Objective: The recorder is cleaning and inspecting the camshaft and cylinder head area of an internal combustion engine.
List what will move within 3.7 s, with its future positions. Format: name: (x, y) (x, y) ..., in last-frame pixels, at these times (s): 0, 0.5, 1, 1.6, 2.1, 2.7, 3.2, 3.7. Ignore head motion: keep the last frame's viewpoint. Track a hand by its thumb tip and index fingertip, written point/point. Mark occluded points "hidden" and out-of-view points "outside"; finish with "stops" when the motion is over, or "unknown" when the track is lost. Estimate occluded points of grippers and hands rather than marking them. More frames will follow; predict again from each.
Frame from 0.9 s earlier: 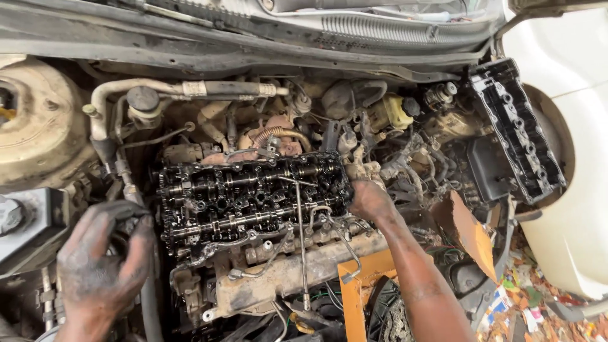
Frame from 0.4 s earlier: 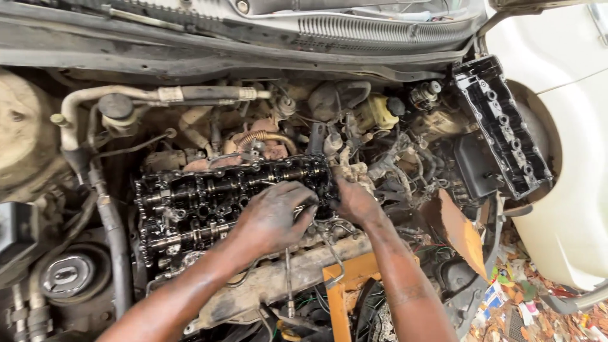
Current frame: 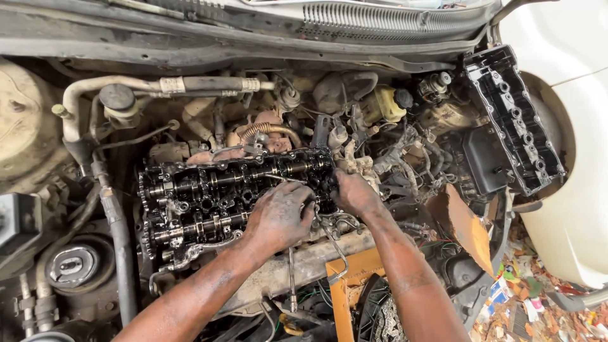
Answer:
right hand: (337, 188)/(337, 181) (342, 189)/(344, 180) (338, 206)/(342, 180) (336, 186)/(347, 179) (342, 185)/(351, 178) (355, 180)/(360, 173) (353, 187)/(352, 184) (362, 172)/(358, 174)

